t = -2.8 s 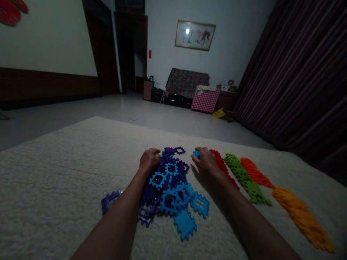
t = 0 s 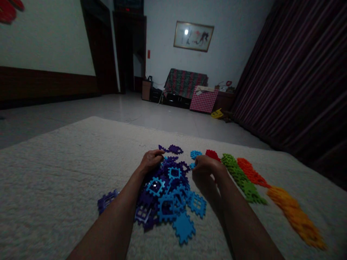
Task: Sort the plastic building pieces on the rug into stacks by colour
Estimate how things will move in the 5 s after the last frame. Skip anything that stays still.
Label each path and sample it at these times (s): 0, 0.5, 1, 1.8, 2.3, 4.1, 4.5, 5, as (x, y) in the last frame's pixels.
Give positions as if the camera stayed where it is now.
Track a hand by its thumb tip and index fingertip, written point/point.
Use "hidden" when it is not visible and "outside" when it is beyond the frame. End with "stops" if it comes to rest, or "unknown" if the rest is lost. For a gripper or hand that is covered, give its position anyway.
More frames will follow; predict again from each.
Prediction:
light blue open frame piece: (164, 160) (164, 160) (164, 160) (162, 155) (160, 153) (195, 175) (194, 160) (195, 157)
left hand: (160, 158)/(164, 153) (158, 156)/(162, 152) (158, 155)/(162, 152) (159, 161)/(163, 156) (154, 155)/(158, 150) (157, 151)/(159, 153) (156, 154)/(158, 155) (156, 154)/(158, 155)

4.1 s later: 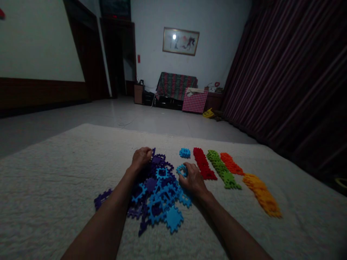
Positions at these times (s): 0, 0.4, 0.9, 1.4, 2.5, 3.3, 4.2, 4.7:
light blue open frame piece: (182, 170) (182, 157) (182, 154) (183, 151) (183, 151) hidden hidden hidden
light blue square window piece: (162, 173) (162, 173) (162, 173) (162, 173) (180, 166) (185, 157) (185, 153) (185, 153)
left hand: (148, 152)/(151, 153) (148, 155)/(150, 156) (148, 155)/(150, 156) (148, 155)/(150, 155) (148, 156)/(151, 155) (148, 156)/(151, 155) (147, 153)/(150, 152) (141, 161)/(145, 157)
right hand: (182, 175)/(183, 165) (179, 162)/(183, 153) unknown

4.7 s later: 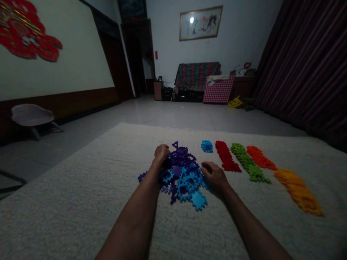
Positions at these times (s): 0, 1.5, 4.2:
light blue cut-out piece: hidden (198, 167) (216, 167)
left hand: (167, 152)/(170, 149) (189, 165)/(195, 163) (170, 156)/(174, 154)
right hand: (202, 167)/(200, 165) (207, 170)/(203, 160) (211, 165)/(214, 159)

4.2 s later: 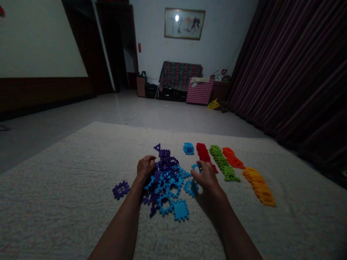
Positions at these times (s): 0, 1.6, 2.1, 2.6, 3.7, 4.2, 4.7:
light blue cut-out piece: (196, 170) (189, 149) (189, 149) (189, 149) hidden hidden hidden
light blue four-pane window piece: (191, 188) hidden hidden (201, 181) (191, 149) stops
left hand: (152, 160)/(156, 158) (152, 160)/(156, 158) (152, 160)/(156, 158) (152, 160)/(156, 158) (152, 160)/(156, 158) (152, 159)/(156, 156) (161, 167)/(165, 165)

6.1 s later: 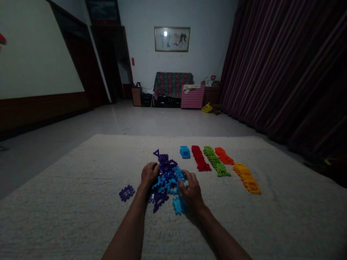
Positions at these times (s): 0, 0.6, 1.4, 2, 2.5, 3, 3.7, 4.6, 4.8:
light blue arch frame piece: (181, 177) (184, 164) (186, 153) (185, 155) (185, 155) (185, 155) (185, 155) (185, 155) hidden
light blue square frame piece: hidden hidden (158, 182) (158, 182) (158, 182) (158, 182) (154, 178) (185, 166) (184, 162)
left hand: (157, 166)/(158, 164) (159, 166)/(159, 165) (159, 166)/(159, 165) (157, 164)/(158, 163) (157, 165)/(158, 163) (155, 164)/(157, 162) (148, 166)/(153, 161) stops
right hand: (180, 180)/(181, 171) (182, 166)/(186, 162) (183, 156)/(188, 150) (180, 168)/(179, 164) (181, 172)/(178, 172) (181, 168)/(179, 167) (159, 185)/(156, 182) (184, 167)/(187, 161) (183, 165)/(186, 158)

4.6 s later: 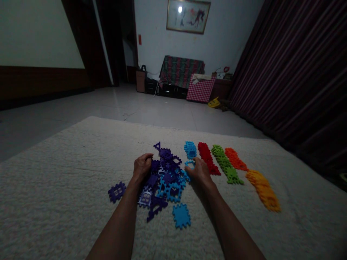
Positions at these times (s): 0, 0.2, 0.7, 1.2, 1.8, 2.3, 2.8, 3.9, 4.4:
light blue square frame piece: (190, 165) (189, 161) (193, 153) (192, 155) (192, 155) (192, 155) (192, 155) hidden hidden
light blue piece with shaped hole: (174, 192) (174, 192) (174, 192) (174, 192) (172, 187) (179, 185) (191, 170) (192, 156) (192, 156)
left hand: (150, 158)/(154, 155) (149, 159)/(153, 155) (149, 158)/(153, 155) (150, 159)/(154, 155) (149, 160)/(155, 155) (150, 159)/(155, 156) (150, 159)/(155, 156) (153, 158)/(156, 155) (162, 165)/(162, 156)
right hand: (188, 166)/(192, 159) (188, 163)/(192, 156) (190, 155)/(195, 147) (188, 165)/(186, 161) (169, 185)/(168, 178) (180, 180)/(177, 178) (191, 165)/(194, 163) (178, 166)/(177, 159) (175, 182)/(173, 181)

